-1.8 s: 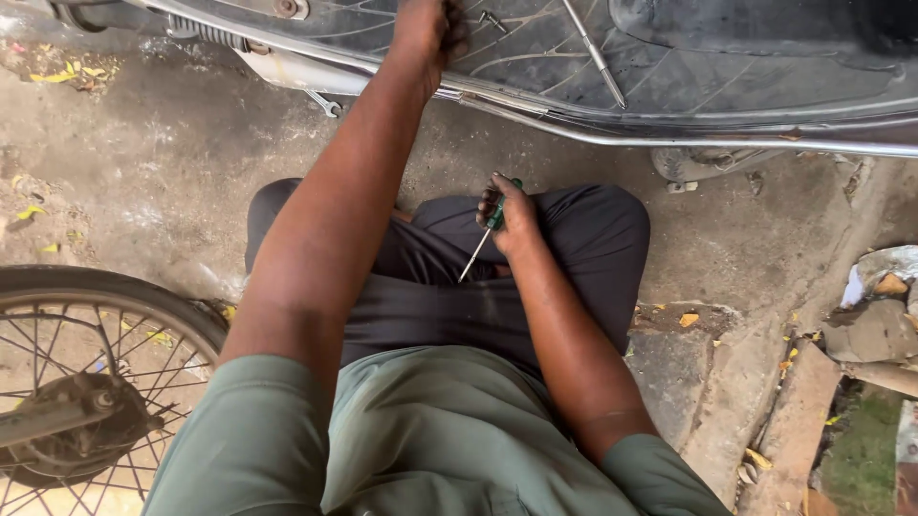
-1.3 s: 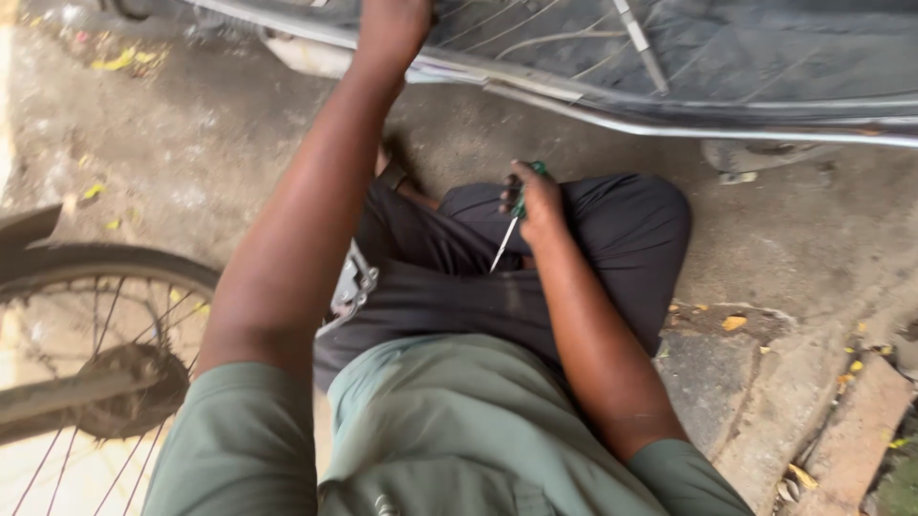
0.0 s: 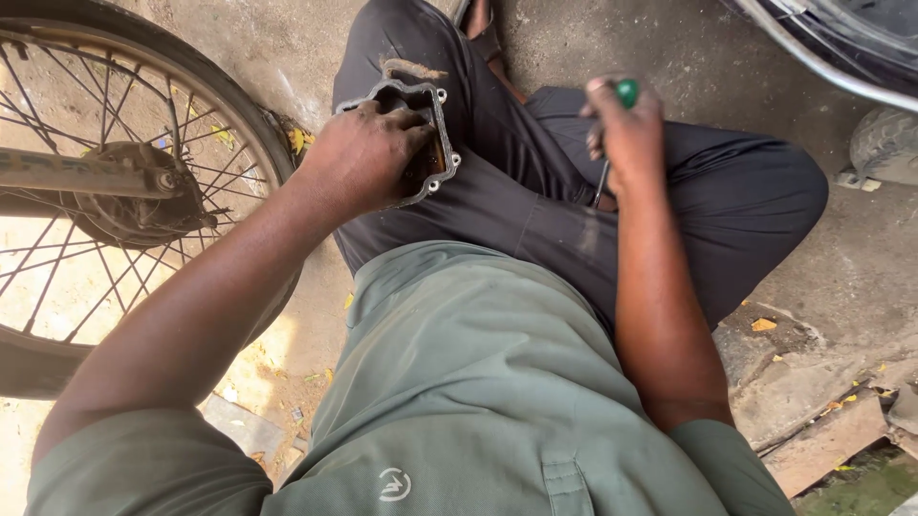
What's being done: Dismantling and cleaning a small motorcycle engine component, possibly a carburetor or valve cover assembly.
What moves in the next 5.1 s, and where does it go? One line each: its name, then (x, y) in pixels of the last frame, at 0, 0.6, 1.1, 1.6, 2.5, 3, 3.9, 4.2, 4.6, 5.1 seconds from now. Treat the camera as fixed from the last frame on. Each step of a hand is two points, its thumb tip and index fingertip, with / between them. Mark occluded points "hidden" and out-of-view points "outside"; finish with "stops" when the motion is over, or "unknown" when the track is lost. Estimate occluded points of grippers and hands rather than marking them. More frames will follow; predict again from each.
green-handled screwdriver: (614, 143) (450, 143) (457, 143) (456, 146) (605, 126) (604, 135) (603, 136) (602, 138) (521, 144) (518, 147)
metal valve cover: (409, 140) (402, 140) (406, 148) (417, 149) (366, 165) stops
black cross-shaped baffle plate: hidden hidden hidden (410, 136) (317, 13) (304, 5) (331, 24) (350, 26) (457, 102) (468, 125)
left hand: (420, 182)/(425, 129) (426, 183)/(420, 130) (421, 188)/(432, 120) (407, 178)/(433, 107) outside outside outside outside (400, 60)/(455, 38) (426, 97)/(471, 70)
right hand: (591, 86)/(594, 86) (436, 146)/(449, 128) (442, 148)/(452, 111) (442, 150)/(452, 115) (665, 50)/(630, 61) (679, 68)/(643, 83) (677, 73)/(641, 87) (672, 70)/(640, 85) (456, 168)/(482, 59) (447, 188)/(469, 71)

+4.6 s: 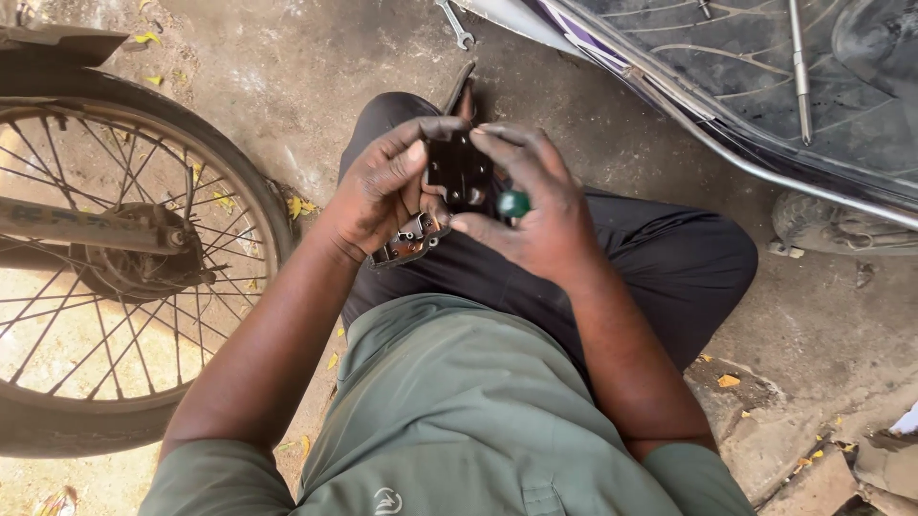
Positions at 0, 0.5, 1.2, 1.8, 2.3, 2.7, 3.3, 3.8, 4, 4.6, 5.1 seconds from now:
green-handled screwdriver: (512, 205) (509, 207) (573, 201) (499, 219) (497, 220) (495, 219) (555, 189) (533, 212) (531, 208) (532, 209) (533, 218)
black cross-shaped baffle plate: (459, 171) (461, 191) (447, 190) (452, 195) (450, 196) (446, 197) (403, 76) outside outside outside outside
left hand: (415, 138)/(457, 121) (435, 166)/(471, 146) (399, 156)/(460, 137) (424, 172)/(471, 148) (423, 179)/(467, 145) (421, 175)/(466, 144) (357, 43)/(401, 42) unknown
right hand: (457, 223)/(480, 139) (449, 240)/(469, 147) (498, 223)/(539, 130) (444, 241)/(469, 154) (443, 244)/(467, 153) (444, 242)/(465, 155) (590, 131)/(577, 130) (538, 160)/(535, 166) (539, 154)/(535, 162) (537, 155)/(534, 162) (538, 167)/(534, 174)

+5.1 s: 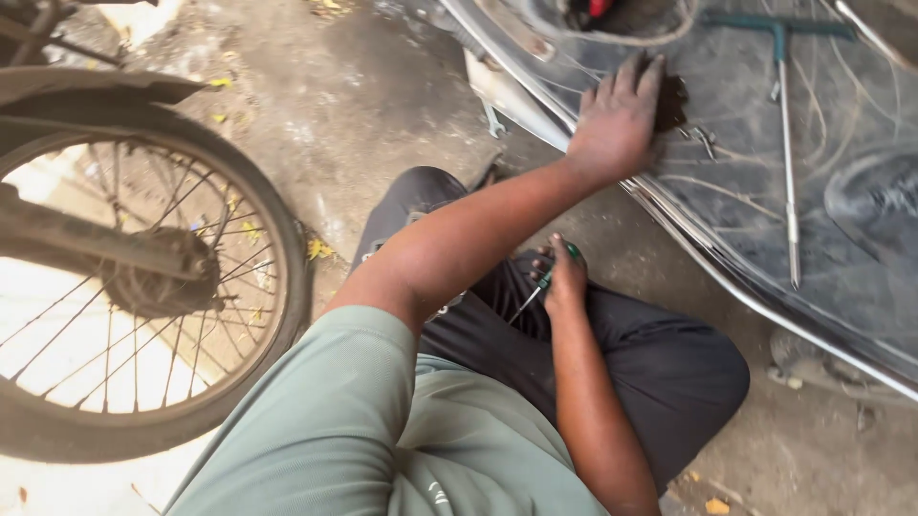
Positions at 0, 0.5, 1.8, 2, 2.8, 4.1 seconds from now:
green-handled screwdriver: (545, 282) (545, 268) (580, 255) (580, 256) (574, 260) (572, 256)
black cross-shaped baffle plate: (666, 103) (666, 83) stops
left hand: (656, 140)/(653, 50) (548, 63)/outside (373, 200)/(366, 192) (399, 193)/(395, 175) (361, 180)/(370, 199) (369, 202)/(383, 221)
right hand: (557, 236)/(552, 241) (557, 224)/(551, 231) (638, 228)/(621, 230) (635, 228)/(619, 229) (621, 227)/(606, 232) (620, 223)/(604, 225)

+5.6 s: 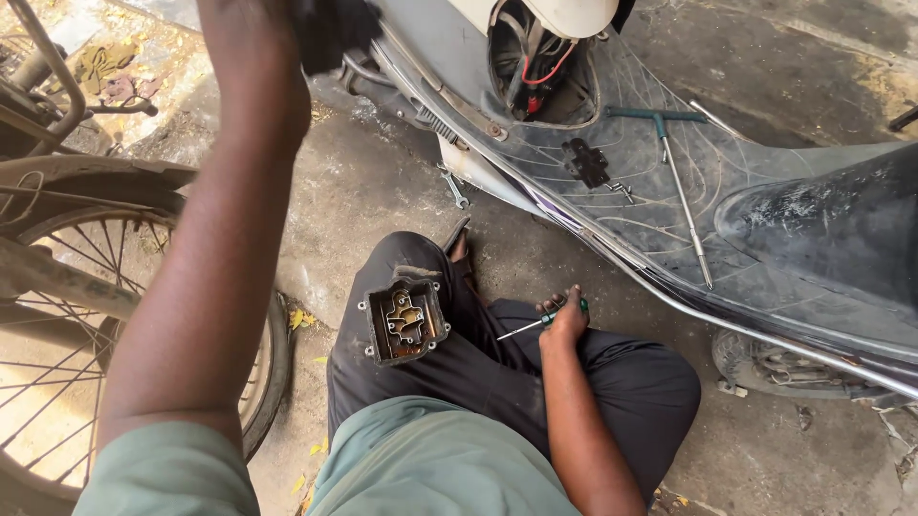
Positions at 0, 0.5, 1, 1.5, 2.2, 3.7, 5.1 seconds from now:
green-handled screwdriver: (544, 320) (554, 278) (495, 267) (518, 266) (579, 235) (501, 279) (569, 320)
blue-grey rag: (334, 32) (550, 212) (467, 233) (492, 226) (553, 236) (490, 246) (537, 298)
left hand: outside (530, 252)/(547, 241) (501, 216)/(533, 212) (491, 212)/(532, 221) (503, 239)/(531, 246) (479, 240)/(500, 246) (349, 238)/(342, 226)
right hand: (577, 288)/(565, 291) (532, 260)/(562, 222) (475, 245)/(488, 236) (497, 242)/(514, 228) (562, 207)/(567, 209) (484, 256)/(501, 240) (557, 275)/(565, 275)

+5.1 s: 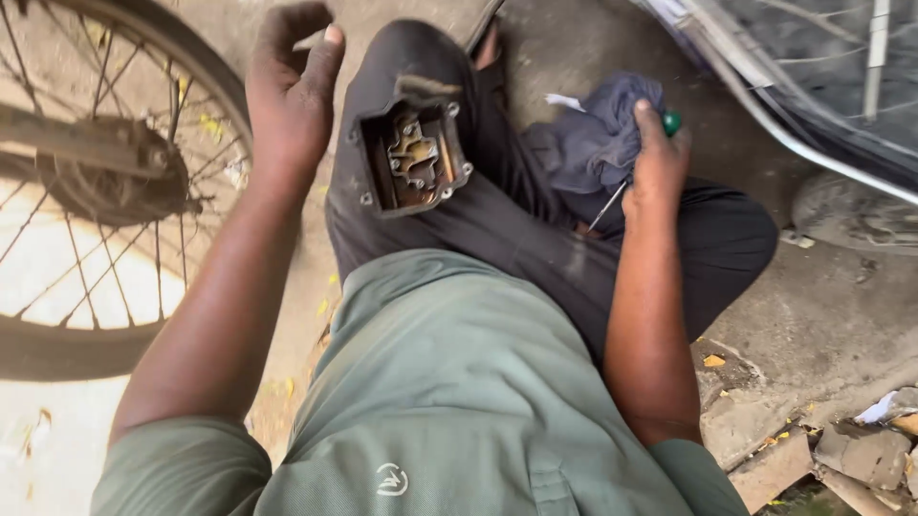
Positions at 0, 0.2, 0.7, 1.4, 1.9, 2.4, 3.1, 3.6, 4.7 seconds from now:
green-handled screwdriver: (638, 169) (625, 168) (620, 162) (605, 167) (581, 150) (607, 178) (610, 175) (652, 172) outside
metal valve cover: (410, 153) (413, 147) (423, 146) (400, 127) (402, 123) (399, 125) (390, 117) stops
blue-grey rag: (600, 136) (599, 147) (584, 151) (563, 155) (556, 156) (591, 132) (586, 121) (589, 110) (499, 193)
left hand: (341, 37)/(326, 15) (341, 102)/(330, 97) (365, 114)/(378, 115) (330, 100)/(346, 89) (333, 96)/(353, 94) (334, 99)/(352, 87) (396, 103)/(379, 62) (527, 108)/(523, 119) (498, 160)/(480, 173)
right hand: (637, 105)/(645, 104) (625, 108)/(629, 107) (602, 117)/(607, 122) (585, 126)/(588, 127) (558, 150)/(571, 147) (652, 122)/(630, 127) (627, 137)/(635, 113) (654, 105)/(662, 108) outside

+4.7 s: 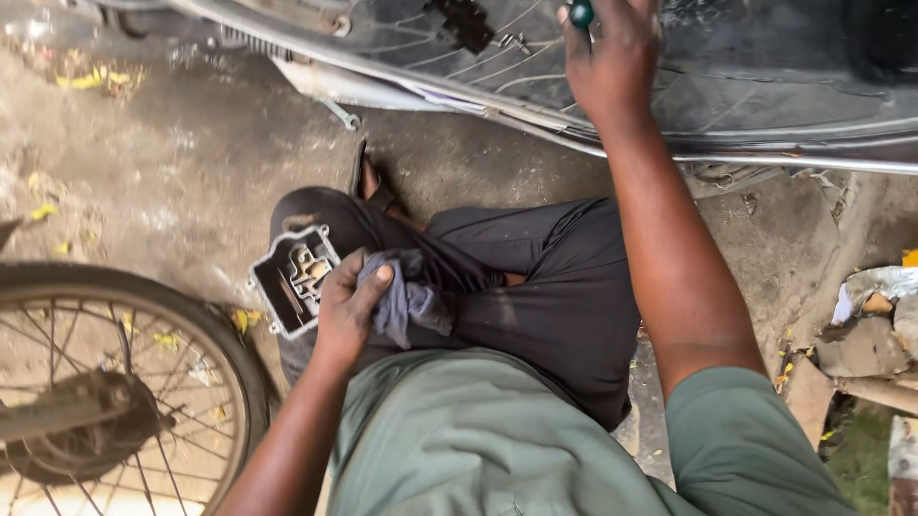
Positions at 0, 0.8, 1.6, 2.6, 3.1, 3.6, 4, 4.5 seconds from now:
green-handled screwdriver: (581, 14) (541, 4) (541, 4) hidden hidden hidden hidden hidden
black cross-shaped baffle plate: (462, 23) (454, 23) (415, 224) hidden hidden hidden hidden (350, 244)
blue-grey rag: (406, 294) (401, 307) (418, 278) (421, 211) (419, 209) (422, 209) (429, 224) (523, 183)
left hand: (391, 271)/(384, 287) (382, 288)/(373, 304) (401, 231)/(416, 184) (405, 229)/(454, 212) (395, 228)/(432, 217) (409, 231)/(443, 220) (420, 232)/(441, 238) (356, 236)/(366, 244)
right hand: (562, 23)/outside (447, 51)/outside (415, 268)/(436, 201) (430, 221)/(442, 208) (425, 233)/(429, 208) (435, 230)/(438, 202) (437, 215)/(436, 203) (522, 159)/(521, 163)

